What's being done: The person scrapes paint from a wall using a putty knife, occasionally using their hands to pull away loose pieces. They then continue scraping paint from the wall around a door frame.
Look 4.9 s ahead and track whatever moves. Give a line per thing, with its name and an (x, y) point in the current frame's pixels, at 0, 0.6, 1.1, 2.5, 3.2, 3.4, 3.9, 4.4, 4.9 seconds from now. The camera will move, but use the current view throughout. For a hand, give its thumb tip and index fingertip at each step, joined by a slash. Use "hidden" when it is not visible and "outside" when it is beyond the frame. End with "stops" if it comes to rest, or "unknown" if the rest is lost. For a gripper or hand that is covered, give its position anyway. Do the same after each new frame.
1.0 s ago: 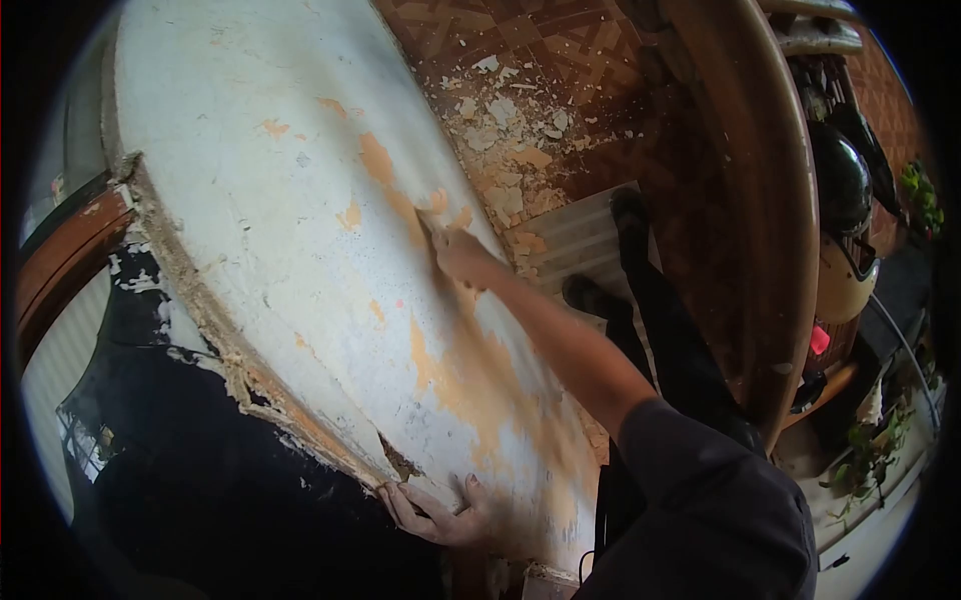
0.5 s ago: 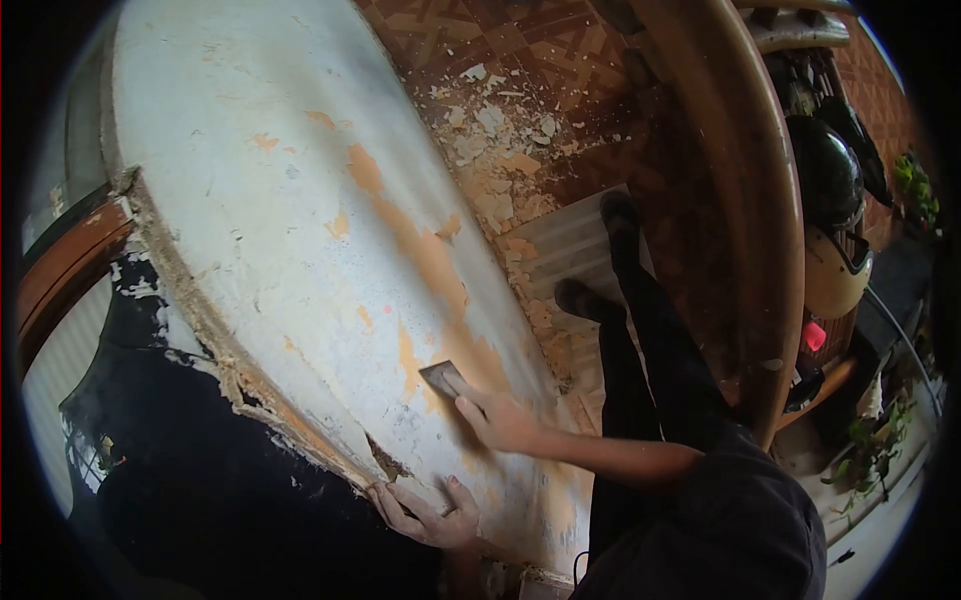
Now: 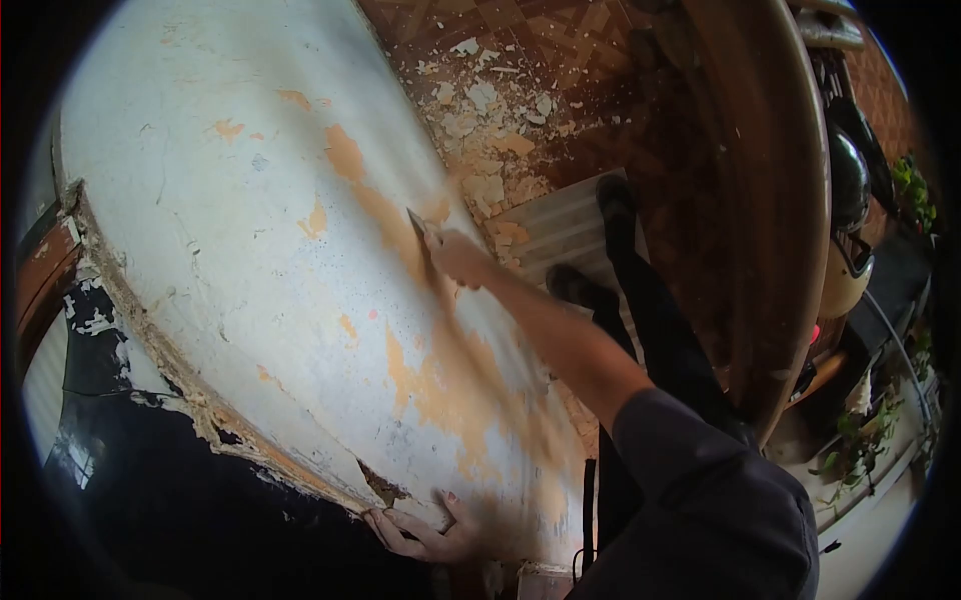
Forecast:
metal putty knife: (419, 226) (457, 358) (458, 264) (454, 346) (459, 327) (470, 396) (468, 316) (479, 408) (472, 441)
left hand: (439, 497)/(384, 509) (441, 498)/(385, 509) (443, 495)/(379, 514) (448, 495)/(377, 505) (445, 497)/(374, 508) (447, 498)/(376, 512) (450, 492)/(379, 506) (451, 506)/(389, 511) (452, 530)/(393, 522)
right hand: (428, 233)/(426, 238) (470, 366)/(461, 346) (469, 271)/(463, 272) (465, 358)/(461, 340) (470, 333)/(469, 341) (485, 408)/(478, 397) (480, 327)/(476, 330) (493, 424)/(483, 404) (487, 459)/(481, 447)

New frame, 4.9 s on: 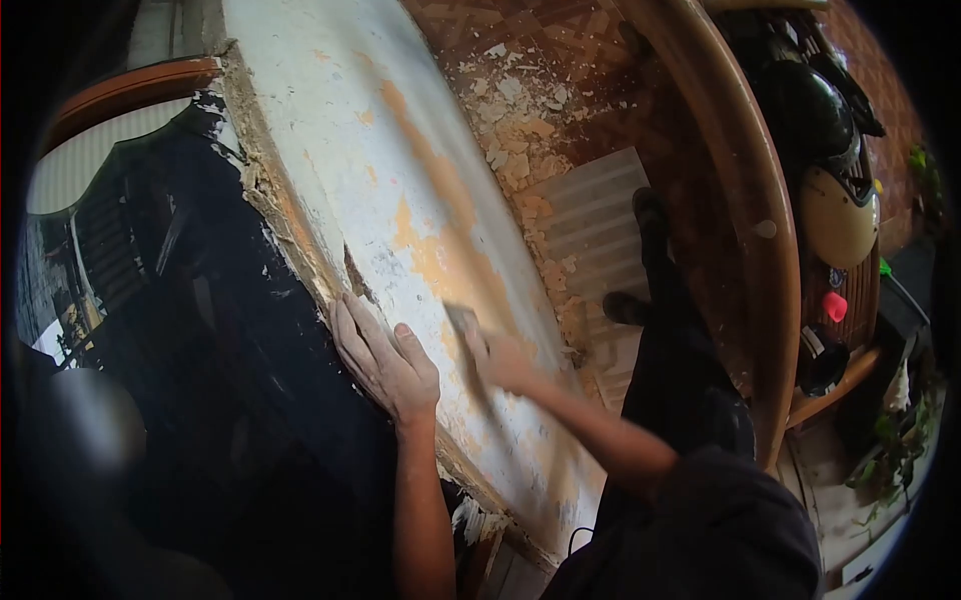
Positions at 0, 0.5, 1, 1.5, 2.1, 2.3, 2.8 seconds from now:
metal putty knife: (461, 319) (492, 356) (500, 293) (497, 337) (498, 254) (505, 228) (478, 252)
left hand: (402, 322)/(349, 294) (410, 320)/(351, 294) (412, 313)/(351, 289) (410, 320)/(352, 291) (419, 306)/(343, 291) (415, 315)/(337, 303) (420, 318)/(351, 291)
right hand: (471, 334)/(471, 337) (500, 369)/(497, 362) (508, 296)/(505, 307) (505, 342)/(501, 337) (501, 256)/(498, 264) (506, 230)/(507, 254) (485, 257)/(486, 264)

